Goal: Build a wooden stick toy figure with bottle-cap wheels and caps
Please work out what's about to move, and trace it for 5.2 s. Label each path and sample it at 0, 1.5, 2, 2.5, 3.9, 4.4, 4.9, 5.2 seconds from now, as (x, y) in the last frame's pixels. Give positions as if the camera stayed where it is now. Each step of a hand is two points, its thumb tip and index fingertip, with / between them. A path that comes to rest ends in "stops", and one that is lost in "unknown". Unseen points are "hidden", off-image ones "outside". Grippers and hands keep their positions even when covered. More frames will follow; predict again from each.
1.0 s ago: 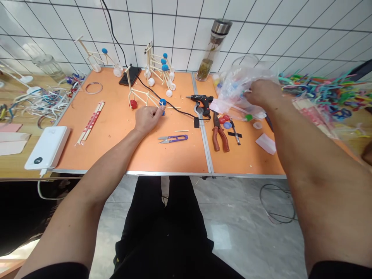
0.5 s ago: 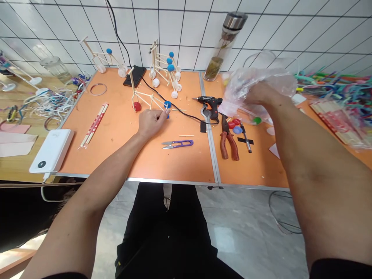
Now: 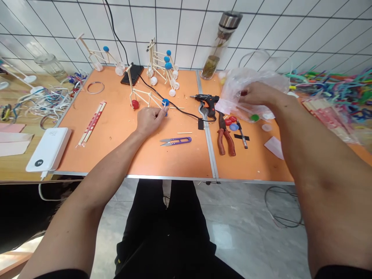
clear plastic bag of bottle caps: (253, 90) (255, 81) hidden hidden (259, 84) stops
left hand: (168, 105)/(158, 122) (169, 105)/(156, 121) (169, 105)/(155, 121) (167, 106)/(157, 121) (169, 108)/(156, 121) (169, 109)/(156, 121) (176, 119)/(169, 126) (178, 128)/(179, 129)
right hand: (239, 98)/(239, 102) (266, 91)/(259, 94) unknown

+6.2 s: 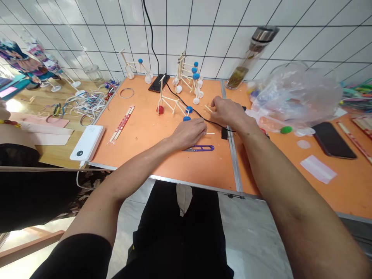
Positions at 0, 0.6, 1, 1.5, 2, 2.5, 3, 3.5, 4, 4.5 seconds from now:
short thin wooden stick: (210, 134) (202, 130) (203, 132) (204, 127) (204, 129) (206, 131) (207, 134) (208, 138) stops
short thin wooden stick: (209, 109) (205, 118) (204, 121) (203, 124) hidden hidden hidden (207, 135) stops
left hand: (201, 130)/(202, 134) (195, 119)/(201, 118) (193, 123)/(199, 125) (193, 124)/(197, 125) (197, 130)/(198, 131) (199, 132)/(195, 134) (200, 131)/(192, 137) (198, 136)/(196, 137) stops
right hand: (213, 114)/(210, 107) (208, 132)/(206, 136) (207, 132)/(203, 135) (205, 125)/(200, 124) (202, 129)/(205, 133) (202, 132)/(206, 136) (207, 133)/(209, 137) (209, 136)/(212, 139) (206, 132)/(208, 134) (207, 129)/(206, 131)

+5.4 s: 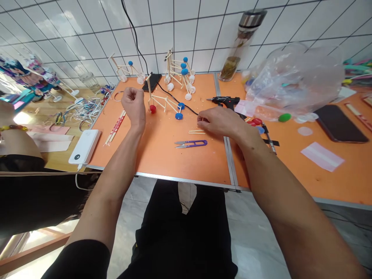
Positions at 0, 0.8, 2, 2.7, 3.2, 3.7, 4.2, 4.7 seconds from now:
wooden stick tricycle with one red and two blue cap wheels: (163, 100) (164, 101) (167, 114) (173, 112) (174, 111) stops
left hand: (144, 79)/(138, 95) (155, 100)/(153, 96) (166, 102)/(167, 100) (171, 101)/(171, 99) (168, 104)/(166, 106) (180, 113)/(174, 114) (177, 113)/(171, 112) (174, 119)/(173, 115)
right hand: (201, 122)/(201, 126) (201, 120)/(199, 123) (181, 122)/(180, 125) (178, 123)/(178, 126) (177, 123)/(181, 126) (178, 120)/(180, 125) (174, 122)/(180, 125) (175, 123)/(179, 125)

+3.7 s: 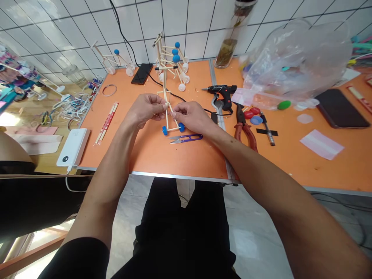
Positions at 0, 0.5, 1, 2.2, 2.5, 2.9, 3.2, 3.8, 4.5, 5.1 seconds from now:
wooden stick tricycle with one red and two blue cap wheels: (167, 104) (169, 105) (169, 105) (164, 107) (163, 107) (162, 106) (159, 100) (162, 95) stops
left hand: (172, 106)/(166, 107) (169, 106)/(163, 106) (167, 112)/(166, 109) (163, 92)/(158, 96) (164, 89)/(157, 98) (160, 88)/(157, 95) (155, 82)/(151, 90) (155, 80)/(149, 88) (164, 90)/(151, 90) (164, 89)/(150, 89)
right hand: (171, 114)/(173, 119) (167, 116)/(173, 119) (168, 117)/(173, 119) (174, 109)/(175, 110) (174, 115)/(171, 117) (177, 111)/(172, 112) (182, 100)/(178, 97) (175, 106)/(179, 92) (176, 103)/(182, 92) (176, 103)/(182, 92)

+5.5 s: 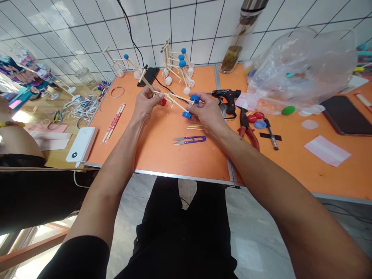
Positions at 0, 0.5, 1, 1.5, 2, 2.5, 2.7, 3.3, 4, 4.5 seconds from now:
wooden stick tricycle with one red and two blue cap wheels: (169, 98) (170, 98) (169, 97) (169, 97) (169, 97) (169, 97) (169, 97) (169, 96) (162, 101) (161, 105)
left hand: (169, 93)/(157, 92) (170, 92)/(157, 92) (170, 93)/(157, 92) (169, 93)/(157, 92) (169, 94)/(157, 92) (169, 93)/(157, 92) (169, 93)/(157, 92) (169, 93)/(156, 90) (161, 89)/(149, 87) (162, 96)/(153, 92)
right hand: (181, 106)/(187, 96) (181, 106)/(188, 96) (180, 106)/(187, 96) (181, 108)/(187, 96) (182, 108)/(187, 97) (183, 108)/(187, 98) (182, 108)/(187, 97) (181, 105)/(186, 93) (181, 115)/(178, 106) (177, 124)/(175, 120)

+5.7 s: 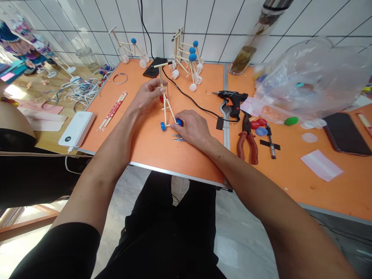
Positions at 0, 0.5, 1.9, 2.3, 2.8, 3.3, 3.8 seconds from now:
wooden stick tricycle with one red and two blue cap wheels: (166, 99) (166, 99) (165, 98) (169, 93) (172, 87) (170, 85) (165, 84)
left hand: (167, 89)/(163, 86) (167, 88)/(163, 86) (163, 82)/(162, 81) (163, 78)/(161, 77) (168, 77)/(169, 89) (170, 75)/(173, 82) (162, 66)/(171, 74)
right hand: (172, 124)/(175, 126) (172, 124)/(175, 125) (178, 118)/(177, 117) (184, 114)/(181, 111) (192, 111)/(184, 107) (188, 112)/(182, 106) (181, 112)/(180, 104)

